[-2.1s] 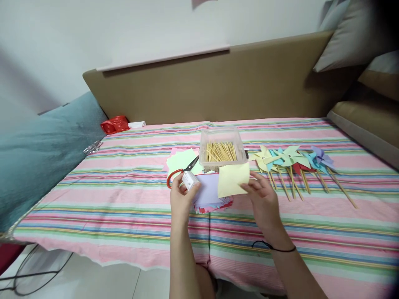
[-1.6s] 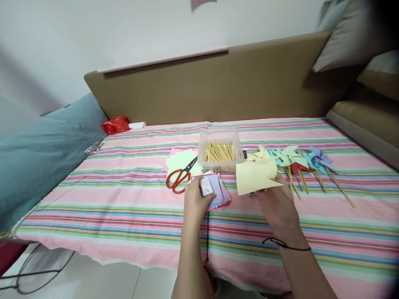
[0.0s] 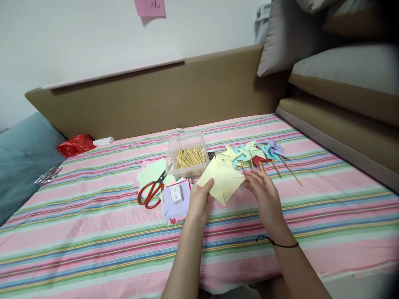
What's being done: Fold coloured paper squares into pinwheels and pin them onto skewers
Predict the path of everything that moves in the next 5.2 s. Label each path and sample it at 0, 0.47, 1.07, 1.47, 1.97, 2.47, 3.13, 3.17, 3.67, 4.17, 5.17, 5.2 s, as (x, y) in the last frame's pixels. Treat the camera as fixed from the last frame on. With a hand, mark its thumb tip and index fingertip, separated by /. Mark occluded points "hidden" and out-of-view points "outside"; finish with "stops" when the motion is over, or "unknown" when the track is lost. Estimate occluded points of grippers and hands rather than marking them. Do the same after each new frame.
yellow paper square: (221, 179) (222, 181) (224, 194) (218, 184) (219, 185) (218, 186) (220, 186) (220, 186) (219, 185) (219, 200) (223, 212) (223, 212)
left hand: (215, 178)/(214, 172) (214, 179)/(215, 174) (219, 187)/(209, 180) (219, 189)/(213, 183) (220, 183)/(216, 176) (220, 184)/(207, 177) (221, 185)/(208, 178) (221, 185)/(208, 178) (220, 185)/(208, 178) (202, 180)/(208, 180) (220, 203)/(216, 197) (220, 202)/(216, 196)
right hand: (249, 176)/(251, 169) (237, 183)/(237, 185) (232, 183)/(233, 180) (230, 183)/(226, 179) (229, 183)/(228, 179) (224, 187)/(232, 173) (223, 185)/(233, 174) (223, 185)/(233, 174) (222, 185)/(233, 173) (224, 193)/(228, 175) (225, 204)/(221, 185) (225, 204)/(221, 184)

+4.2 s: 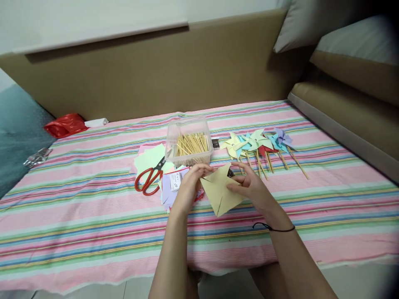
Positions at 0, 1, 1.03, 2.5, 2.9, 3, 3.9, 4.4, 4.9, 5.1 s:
yellow paper square: (221, 190) (226, 202) (226, 202) (223, 199) (223, 199) (224, 199) (223, 198) (223, 198) (222, 187) (221, 181)
left hand: (205, 168)/(211, 168) (223, 193)/(219, 187) (223, 192)/(219, 186) (224, 194)/(215, 171) (223, 195)/(215, 172) (223, 194)/(215, 172) (223, 194)/(216, 173) (224, 194)/(212, 175) (222, 183)/(205, 173) (221, 177)/(203, 173)
right hand: (228, 184)/(232, 164) (229, 195)/(224, 174) (229, 194)/(224, 174) (224, 193)/(223, 171) (224, 192)/(223, 170) (224, 191)/(223, 170) (223, 191)/(222, 170) (223, 191)/(222, 169) (227, 178)/(230, 162) (227, 176)/(232, 161)

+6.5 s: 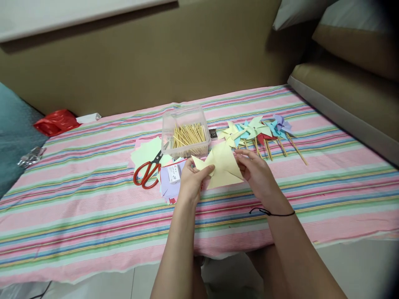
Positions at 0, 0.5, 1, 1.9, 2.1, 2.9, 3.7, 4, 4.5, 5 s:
yellow paper square: (219, 165) (214, 159) (217, 158) (219, 159) (220, 158) (224, 158) (225, 158) (228, 166) (222, 173) (221, 170)
left hand: (216, 165)/(200, 161) (211, 159)/(197, 159) (215, 161)/(198, 162) (218, 161)/(198, 163) (219, 161)/(200, 163) (222, 162)/(203, 160) (224, 164)/(203, 161) (221, 167)/(210, 160) (222, 176)/(206, 163) (222, 172)/(204, 163)
right hand: (235, 156)/(234, 153) (223, 167)/(218, 163) (224, 161)/(219, 165) (219, 165)/(220, 161) (220, 164)/(221, 161) (223, 164)/(225, 159) (223, 166)/(227, 161) (227, 171)/(228, 167) (222, 178)/(223, 178) (221, 174)/(222, 174)

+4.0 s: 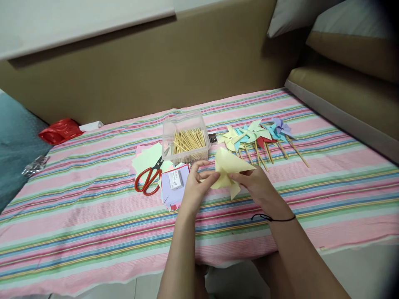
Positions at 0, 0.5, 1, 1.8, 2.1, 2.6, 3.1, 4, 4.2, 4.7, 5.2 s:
yellow paper square: (228, 171) (223, 178) (222, 175) (221, 178) (230, 194) (226, 192) (226, 193) (227, 195) (227, 195) stops
left hand: (222, 172)/(210, 165) (223, 181)/(206, 168) (223, 177)/(205, 168) (222, 179)/(203, 169) (229, 196)/(216, 177) (228, 190)/(212, 174) (228, 191)/(212, 175) (230, 194)/(214, 177) (230, 195)/(215, 177) stops
right hand: (228, 176)/(229, 172) (223, 183)/(224, 183) (222, 179)/(223, 179) (228, 170)/(226, 171) (232, 177)/(230, 173) (231, 183)/(228, 181) (227, 187)/(227, 185) (226, 191)/(229, 182) (226, 191)/(228, 180) (226, 193)/(229, 181) (229, 196)/(228, 181)

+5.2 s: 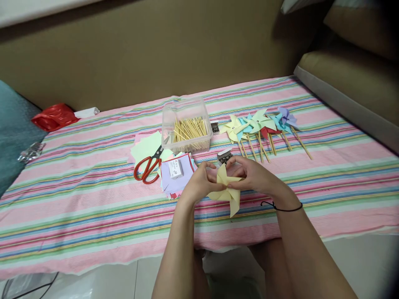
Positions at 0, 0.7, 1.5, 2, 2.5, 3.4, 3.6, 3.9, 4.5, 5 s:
yellow paper square: (226, 188) (227, 189) (227, 165) (222, 156) (219, 160) (221, 161) (220, 160) (219, 160) (197, 156) (197, 157)
left hand: (231, 188)/(216, 169) (232, 187)/(217, 169) (209, 154)/(214, 155) (226, 161)/(204, 151) (222, 162)/(203, 156) (224, 163)/(203, 154) (223, 162)/(202, 154) (222, 162)/(200, 155) (198, 156)/(178, 153) (197, 158)/(179, 152)
right hand: (229, 186)/(229, 171) (227, 185)/(230, 170) (231, 162)/(243, 152) (224, 157)/(243, 150) (224, 162)/(234, 144) (223, 161)/(237, 146) (222, 162)/(236, 147) (222, 161)/(235, 146) (232, 159)/(229, 160) (232, 157)/(229, 158)

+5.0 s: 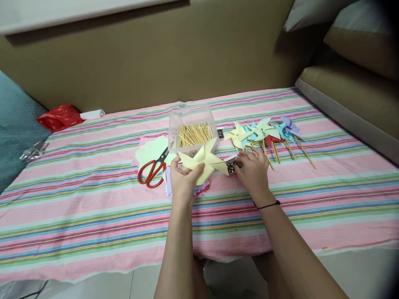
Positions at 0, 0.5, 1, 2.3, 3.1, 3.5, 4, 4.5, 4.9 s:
yellow paper square: (204, 162) (203, 163) (208, 164) (216, 164) stops
small metal pin: hidden hidden (238, 160) (220, 166) (222, 168) stops
left hand: (206, 163)/(186, 157) (204, 165)/(184, 158) (210, 165)/(190, 158) (221, 167)/(200, 159) (220, 167)/(198, 158) (223, 168)/(200, 159) (222, 168)/(199, 158) (222, 169)/(201, 159) (223, 169)/(202, 160)
right hand: (237, 164)/(234, 164) (235, 164)/(233, 166) (241, 162)/(240, 161) (227, 167)/(221, 166) (223, 169)/(223, 170) stops

